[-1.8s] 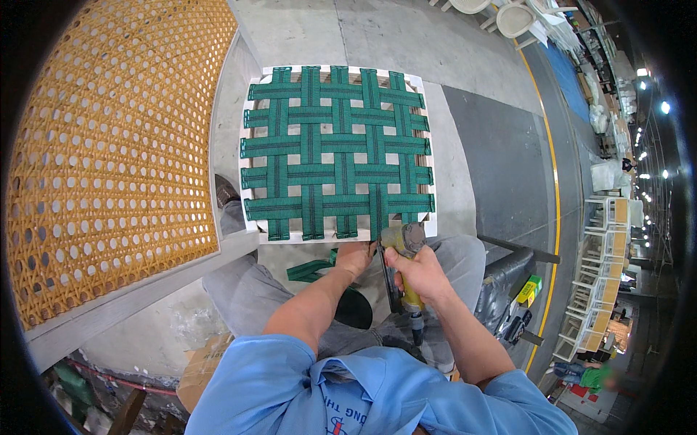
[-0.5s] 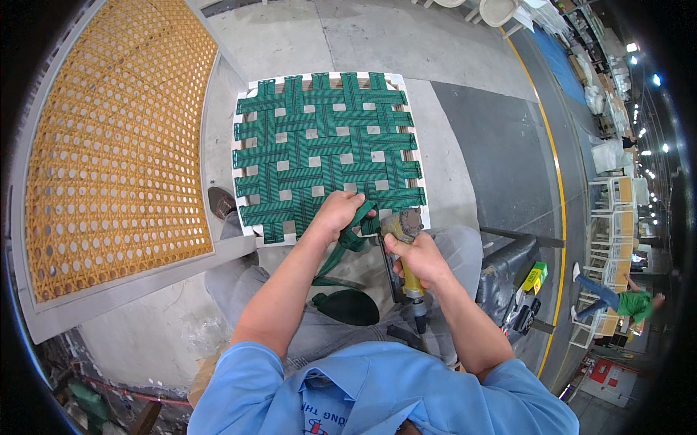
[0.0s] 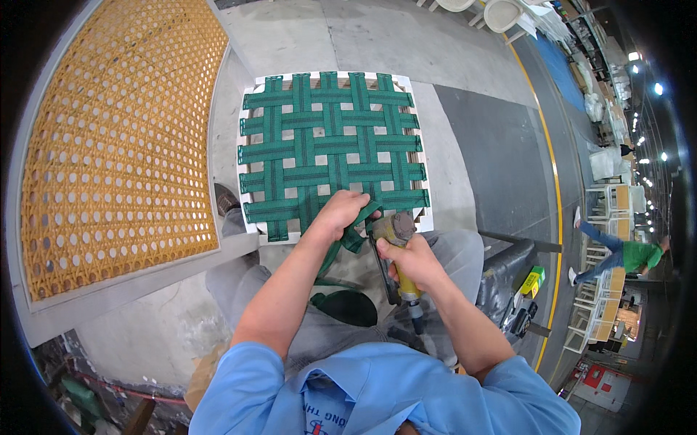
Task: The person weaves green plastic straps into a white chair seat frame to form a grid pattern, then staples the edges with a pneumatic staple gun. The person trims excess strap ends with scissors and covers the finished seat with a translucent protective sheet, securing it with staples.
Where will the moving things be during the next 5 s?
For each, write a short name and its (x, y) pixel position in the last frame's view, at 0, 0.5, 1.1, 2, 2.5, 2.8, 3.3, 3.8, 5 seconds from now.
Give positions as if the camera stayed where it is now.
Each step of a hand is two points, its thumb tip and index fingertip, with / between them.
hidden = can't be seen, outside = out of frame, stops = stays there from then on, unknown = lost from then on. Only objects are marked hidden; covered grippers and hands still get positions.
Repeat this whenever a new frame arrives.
yellow pneumatic staple gun: (399, 252) (590, 306) (537, 315) (520, 310) stops
scissors with red and white handles: hidden (499, 335) (499, 335) (499, 335) (499, 338) (537, 344) (442, 246) (431, 245) (554, 361)
long green webbing strap: (357, 226) (358, 241) (361, 239) (362, 238) (361, 248) (356, 263) (362, 243) (364, 246) (351, 317)
left hand: (367, 193)/(376, 208) (366, 228)/(366, 224) (355, 247)/(348, 221) (360, 245)/(354, 222) (371, 238)/(363, 237) (355, 232)/(361, 237) (364, 208)/(370, 216) (368, 212)/(371, 217) (349, 300)/(361, 292)
right hand: (379, 241)/(382, 245) (538, 269)/(531, 269) (503, 279)/(492, 283) (519, 308)/(518, 311) (489, 350)/(500, 341) (515, 346)/(528, 328) (419, 248)/(418, 226) (399, 242)/(395, 222) (477, 221)/(480, 210)

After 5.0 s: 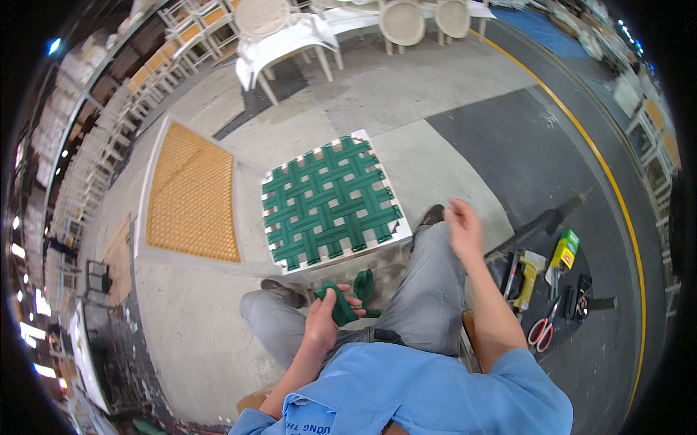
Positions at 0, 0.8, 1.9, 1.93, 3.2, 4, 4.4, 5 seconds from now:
white chair with cane back and green webbed seat: (330, 202) (336, 216) (342, 217) stops
long green webbing strap: (341, 302) (343, 286) (340, 230) (340, 228) (323, 208) (298, 191) (290, 196) (321, 203)
left hand: (333, 286)/(350, 285) (327, 270)/(348, 264) (340, 212)/(335, 214) (341, 210)/(336, 211) (270, 170)/(279, 174) (292, 195)/(289, 189) (284, 194)/(288, 195) (322, 207)/(323, 201)
right hand: (457, 211)/(460, 201) (378, 231)/(386, 227) (338, 225)/(334, 229) (337, 222)/(333, 227) (393, 258)/(400, 251) (299, 187)/(303, 182) (291, 189)/(287, 183) (305, 188)/(305, 186)

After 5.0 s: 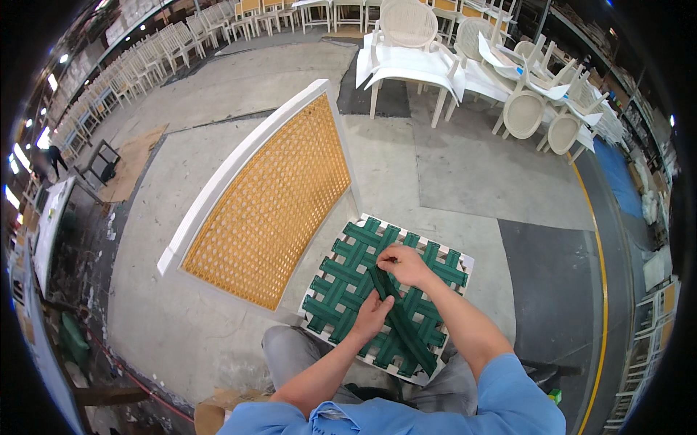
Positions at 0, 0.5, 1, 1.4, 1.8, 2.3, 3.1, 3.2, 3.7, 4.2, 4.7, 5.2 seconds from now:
yellow pneumatic staple gun: (519, 411) (519, 411) (519, 411) (519, 411) (519, 411) (539, 361) (364, 208) (363, 209) (359, 212) (357, 214) (360, 214) (479, 254)
long green webbing strap: (387, 288) (366, 257) (369, 263) (372, 278) (364, 276) (373, 262) (378, 268) (377, 268) (378, 271) (377, 272) (376, 270) (376, 262)
left hand: (386, 293)/(388, 284) (349, 239)/(343, 226) (357, 244)/(350, 227) (356, 239)/(351, 224) (353, 233)/(347, 218) (353, 230)/(347, 214) (356, 231)/(350, 215) (357, 232)/(350, 215) (353, 230)/(349, 221) (352, 233)/(350, 225) (351, 232)/(350, 225) (356, 225)/(349, 212)
right hand: (379, 264)/(379, 261) (355, 223)/(357, 224) (354, 224)/(356, 223) (478, 254)/(479, 251) (522, 408)/(527, 410) (526, 360)/(536, 350) (354, 202)/(359, 208) (353, 203)/(359, 210) (350, 207)/(356, 214) (348, 210)/(355, 216) (351, 210)/(358, 216) (477, 250)/(479, 253)

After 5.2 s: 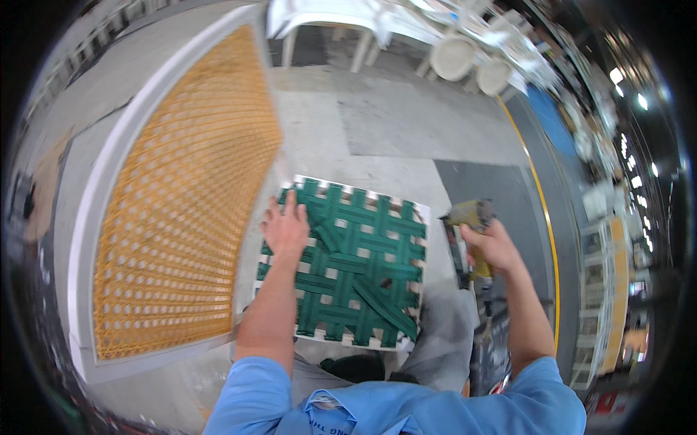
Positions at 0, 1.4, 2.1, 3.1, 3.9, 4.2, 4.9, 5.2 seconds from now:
white chair with cane back and green webbed seat: (346, 263) (331, 247) (322, 268) (329, 250) (320, 243) stops
yellow pneumatic staple gun: (470, 239) (504, 358) stops
long green webbing strap: (332, 245) (357, 286) (370, 329) (362, 303) (354, 305) (355, 306) (340, 306) (354, 307)
left hand: (301, 206)/(288, 191) (325, 307)/(326, 304) (382, 325)/(395, 330) (318, 290)/(313, 296) (313, 294)/(310, 300) (375, 327)/(360, 334) (363, 321)/(339, 327) (371, 324)/(352, 330)
right hand: (458, 226)/(457, 227) (387, 312)/(392, 301) (407, 373)/(407, 373) (378, 322)/(378, 335) (371, 329)/(371, 333) (367, 330)/(366, 333) (490, 332)/(490, 326) (494, 359)/(499, 353)

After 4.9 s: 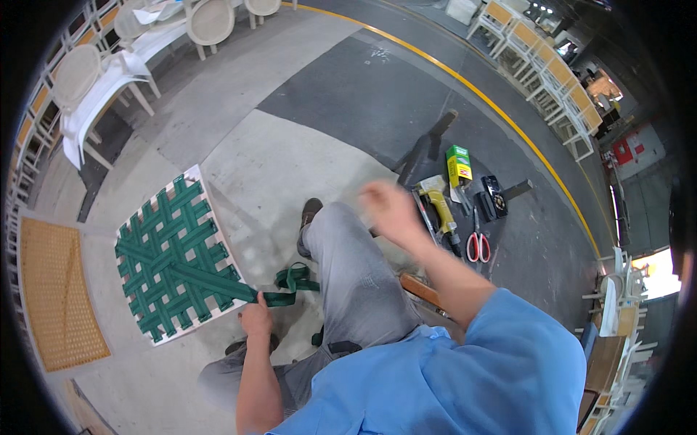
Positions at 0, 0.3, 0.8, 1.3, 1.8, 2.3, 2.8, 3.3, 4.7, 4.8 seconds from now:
yellow pneumatic staple gun: (438, 209) (453, 211) (328, 233) (252, 276) (249, 286) (262, 264) (254, 274) (249, 282) (447, 225) (447, 225)
long green webbing strap: (240, 290) (251, 282) (255, 274) (258, 270) (254, 269) (253, 285) (238, 293) (238, 296) (269, 313) (274, 314)
left hand: (266, 288)/(261, 306) (273, 285)/(272, 301) (274, 284)/(267, 286) (280, 283)/(273, 282) (278, 282)/(276, 284) (253, 285)/(266, 284) (212, 271)/(223, 267) (214, 269)/(224, 266) (238, 292)/(224, 292) (236, 293)/(227, 294)
right hand: (372, 203)/(372, 195) (448, 217)/(453, 207) (316, 227)/(319, 218) (239, 280)/(249, 271) (237, 290)/(249, 282) (246, 263)/(257, 260) (239, 278)/(255, 272) (239, 287)/(253, 278) (461, 219)/(465, 226) (477, 235)/(483, 237)

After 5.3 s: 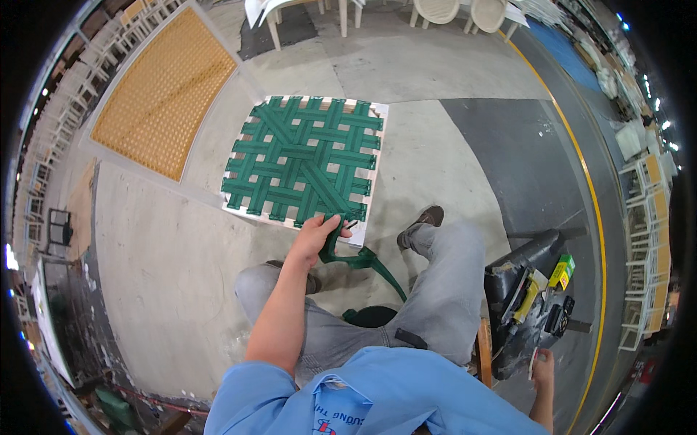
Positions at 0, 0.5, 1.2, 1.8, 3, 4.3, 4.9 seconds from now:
white chair with cane back and green webbed seat: (304, 159) (304, 159) (304, 159) (304, 159) (290, 166) (321, 194) (322, 195)
scissors with red and white handles: (535, 359) (407, 216) (375, 217) (537, 313) hidden hidden hidden
long green webbing strap: (338, 250) (337, 236) (333, 235) (407, 298) (351, 228) (369, 282) (374, 285)
left hand: (336, 214)/(343, 222) (332, 199)/(339, 210) (333, 203)/(340, 215) (411, 296)/(413, 301) (312, 250)/(301, 243) (284, 253)/(300, 252) (300, 254)/(312, 252)
right hand: (530, 352)/(538, 344) (413, 233)/(411, 208) (383, 220)/(369, 208) (524, 310)/(540, 302) (359, 133)/(362, 137) (388, 229)/(380, 232) (384, 232)/(382, 235)

